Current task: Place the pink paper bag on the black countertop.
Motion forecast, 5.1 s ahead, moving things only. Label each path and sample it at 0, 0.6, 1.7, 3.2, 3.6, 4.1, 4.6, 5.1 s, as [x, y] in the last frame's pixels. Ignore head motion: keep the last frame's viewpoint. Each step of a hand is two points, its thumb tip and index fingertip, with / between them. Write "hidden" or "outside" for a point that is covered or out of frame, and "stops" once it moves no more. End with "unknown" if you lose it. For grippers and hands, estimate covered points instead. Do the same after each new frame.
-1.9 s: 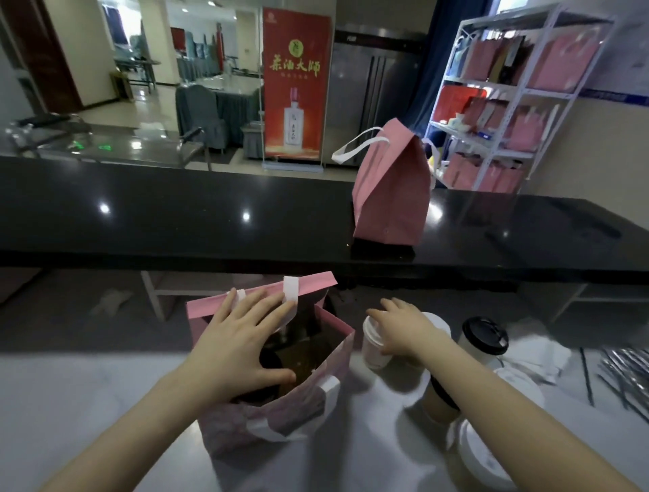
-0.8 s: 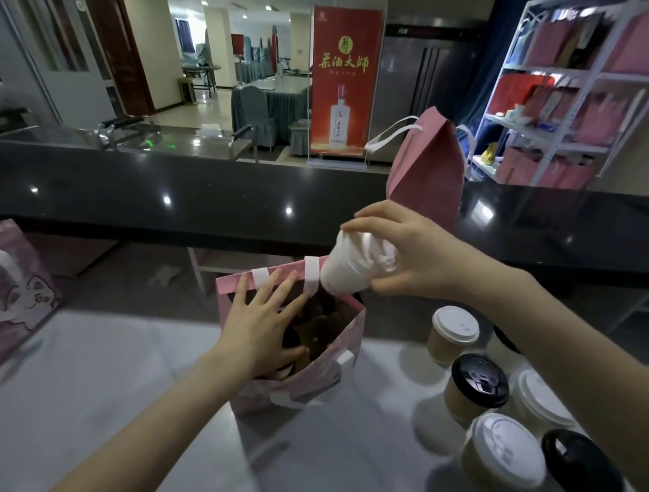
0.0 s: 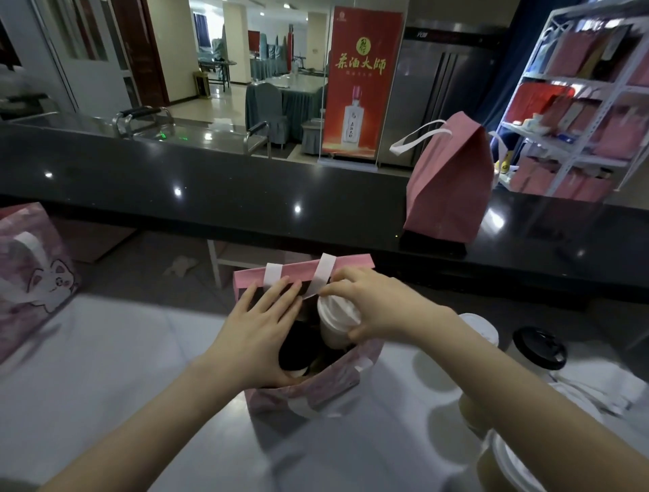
pink paper bag with white handles: [306, 345] [314, 347] [321, 351] [356, 347] [341, 341] [317, 335] stops
white paper cup with white lid: [339, 320] [331, 337] [325, 335] hidden hidden hidden hidden hidden
left hand: [311, 371]/[305, 288] [307, 379]/[301, 292] [298, 361]/[300, 290] [319, 317]/[323, 313] [388, 302]/[382, 296] [626, 358]/[619, 358] [598, 369]/[590, 347] [602, 376]/[608, 359]
right hand: [346, 331]/[316, 287] [334, 348]/[314, 308] [329, 347]/[314, 310] [406, 321]/[403, 317] [450, 320]/[450, 304] outside/[645, 388] [631, 386]/[632, 377] [610, 377]/[616, 367]

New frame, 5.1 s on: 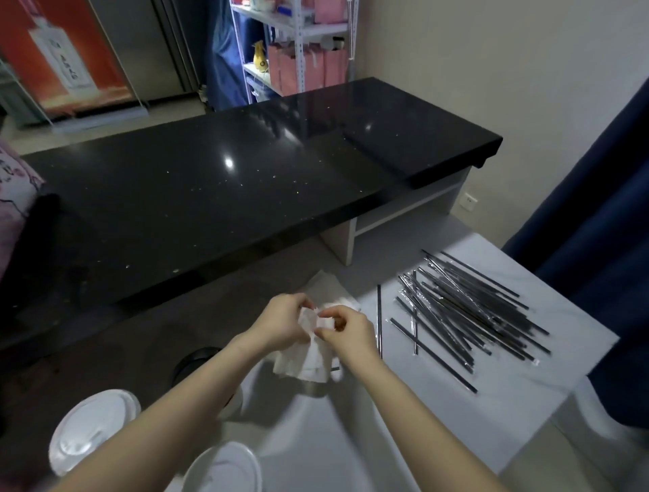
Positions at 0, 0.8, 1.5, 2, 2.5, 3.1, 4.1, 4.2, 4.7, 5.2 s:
white tissue: [309, 347] [126, 361] outside outside outside stops
black wrapped straws: [434, 355] [434, 355] [434, 355] [434, 355] [434, 355] [420, 343] [331, 301] [269, 306] outside outside
left hand: [307, 338]/[313, 309] [79, 384]/[36, 350] unknown
right hand: [317, 331]/[318, 317] [114, 365]/[109, 352] outside outside [44, 484]/[51, 452] [438, 360]/[449, 333] [366, 311]/[361, 304] [300, 315]/[296, 308] outside outside

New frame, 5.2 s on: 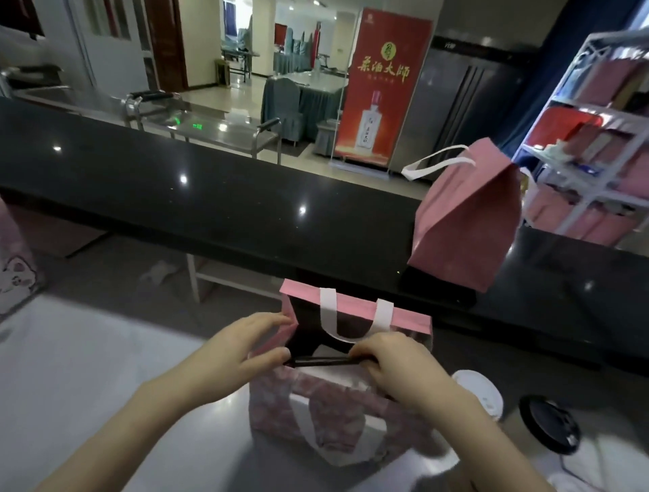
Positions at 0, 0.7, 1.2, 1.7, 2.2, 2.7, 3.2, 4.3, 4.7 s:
pink paper bag with white handles: [343, 385] [327, 374] [321, 385] [316, 382] [319, 385] [319, 387] [318, 387] [329, 387] [318, 379]
left hand: [290, 353]/[300, 318] [321, 329]/[326, 277] [307, 328]/[304, 318] [282, 340]/[288, 337] [287, 337]/[293, 332] [340, 355]/[343, 332] [331, 352]/[326, 339] [274, 398]/[286, 395] outside/[274, 448]
right hand: [361, 357]/[343, 348] [392, 318]/[383, 297] [385, 351]/[380, 339] [407, 369]/[399, 361] [406, 361]/[403, 361] [345, 359]/[342, 341] [370, 346]/[364, 339] [382, 412]/[395, 385] outside/[356, 460]

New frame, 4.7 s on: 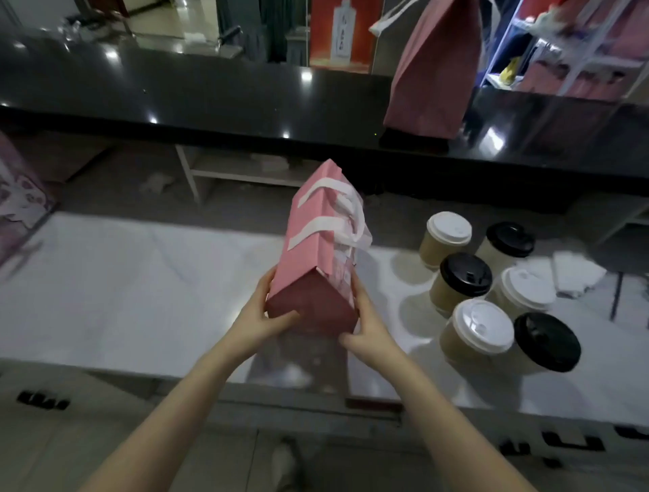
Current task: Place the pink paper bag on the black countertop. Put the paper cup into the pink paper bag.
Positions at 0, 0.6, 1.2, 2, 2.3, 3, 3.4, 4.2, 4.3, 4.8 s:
pink paper bag with white handles: [319, 254] [300, 228] [325, 71] [350, 66] [342, 63] stops
pink paper bag with cartoon print: [20, 203] [20, 203] [20, 203] [20, 203] [20, 203] [20, 203] [21, 221] [114, 219] [147, 221] [322, 235]
left hand: [301, 313]/[285, 270] [283, 308]/[254, 244] [300, 97]/[283, 18] [313, 87]/[304, 40] [260, 124]/[259, 99] outside outside outside outside [232, 211]/[227, 204]
right hand: [328, 329]/[350, 268] [319, 302]/[343, 237] [319, 98]/[350, 25] [347, 91]/[372, 40] [310, 119]/[310, 88] outside outside [0, 148]/[4, 156] [50, 156]/[53, 162] [311, 206]/[306, 206]

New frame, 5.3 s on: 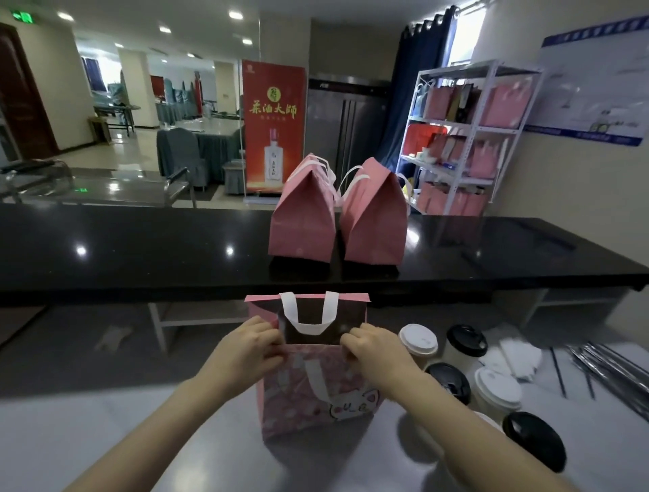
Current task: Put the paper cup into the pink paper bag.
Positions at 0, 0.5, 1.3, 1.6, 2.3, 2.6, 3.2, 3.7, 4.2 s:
pink paper bag with cartoon print: [316, 365] [321, 361] [353, 383] [352, 387] [342, 393] [335, 395] [324, 383] [314, 370] [312, 364]
brown paper cup with white lid: [485, 421] [485, 421] [502, 458] [509, 450] [363, 384] [324, 388] [300, 382] [288, 378] [285, 376]
left hand: [288, 358]/[282, 355] [296, 327]/[298, 295] [331, 403]/[329, 328] [331, 409]/[327, 331] [335, 410]/[322, 334] [319, 432]/[301, 334] [310, 432]/[289, 328] [301, 417]/[277, 324] [301, 398]/[283, 315]
right hand: [345, 351]/[341, 344] [389, 335]/[391, 316] [491, 461]/[449, 417] [484, 457]/[451, 398] [350, 389]/[326, 336] [324, 406]/[305, 344] [302, 404]/[292, 354] [297, 390]/[287, 360] [286, 396]/[279, 354]

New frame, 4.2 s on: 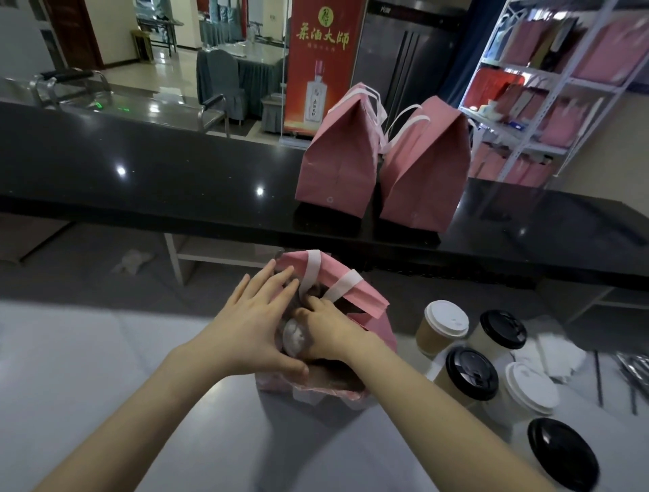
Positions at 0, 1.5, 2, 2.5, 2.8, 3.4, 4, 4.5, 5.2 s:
pink paper bag with cartoon print: [327, 333] [361, 363] [360, 366] [355, 374] [357, 383] [363, 387] [351, 376] [350, 362] [357, 345]
brown paper cup with white lid: [295, 337] hidden hidden [381, 422] [381, 422] [381, 422] [381, 422] [381, 422] hidden
brown paper cup with black lid: [467, 377] [464, 382] [565, 345] [429, 397] [433, 393] [399, 403] [365, 396] [387, 377] hidden
left hand: [310, 365]/[302, 271] [433, 427]/[406, 321] [441, 436]/[393, 322] [410, 438]/[374, 318] [400, 465]/[370, 329] [402, 480]/[374, 332] [361, 426]/[363, 310] [390, 419]/[365, 320] [465, 369]/[459, 341]
right hand: [294, 354]/[293, 309] [459, 406]/[458, 355] [548, 370]/[515, 282] [426, 420]/[395, 352] [427, 414]/[402, 344] [403, 417]/[385, 360] [366, 406]/[353, 348] [423, 352]/[415, 324] [530, 358]/[518, 341]

